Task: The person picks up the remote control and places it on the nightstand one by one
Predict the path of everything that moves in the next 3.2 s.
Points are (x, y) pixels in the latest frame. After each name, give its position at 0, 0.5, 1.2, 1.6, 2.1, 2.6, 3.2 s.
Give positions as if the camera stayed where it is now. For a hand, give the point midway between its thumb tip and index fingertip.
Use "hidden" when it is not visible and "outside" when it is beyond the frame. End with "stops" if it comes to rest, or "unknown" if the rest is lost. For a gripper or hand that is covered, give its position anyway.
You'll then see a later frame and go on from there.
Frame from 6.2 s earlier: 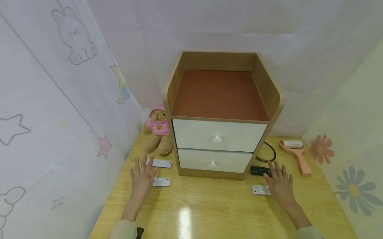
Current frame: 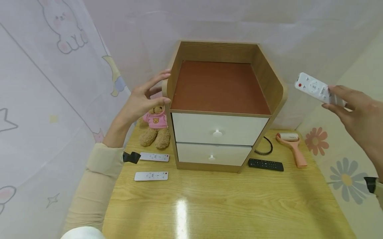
white remote control: (320, 90) (309, 74) (291, 62) (276, 58) (261, 53) (243, 57) (224, 62)
right hand: (323, 97) (314, 80) (297, 67) (282, 64) (265, 57) (249, 57) (229, 62)

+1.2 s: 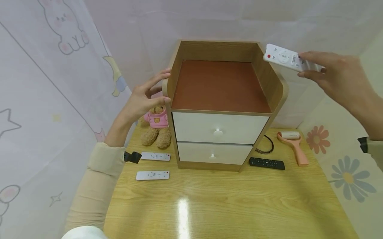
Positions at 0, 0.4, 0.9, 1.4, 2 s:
white remote control: (291, 60) (276, 57) (261, 52) (243, 56) (224, 61)
right hand: (297, 65) (282, 62) (265, 56) (249, 56) (229, 61)

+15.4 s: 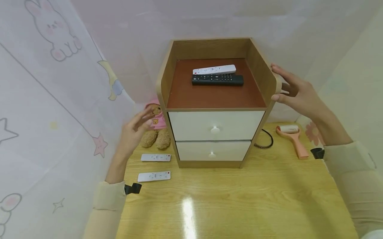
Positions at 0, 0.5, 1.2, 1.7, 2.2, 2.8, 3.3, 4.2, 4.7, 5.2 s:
white remote control: (154, 177) (154, 177) (158, 176) (158, 176) (159, 176) (159, 173) (157, 165) (152, 147) (151, 138) (154, 126)
left hand: (148, 116) (153, 168) (150, 178) (146, 177) (145, 178) (144, 176) (141, 169) (133, 154) (129, 145) (127, 133)

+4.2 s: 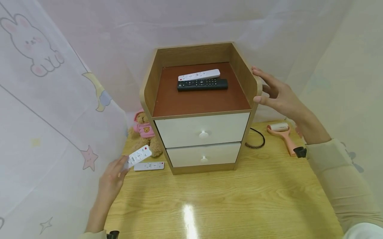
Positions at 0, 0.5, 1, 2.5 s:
white remote control: (135, 158) (129, 149) (126, 139) hidden
left hand: (123, 164) (117, 155) (113, 144) unknown

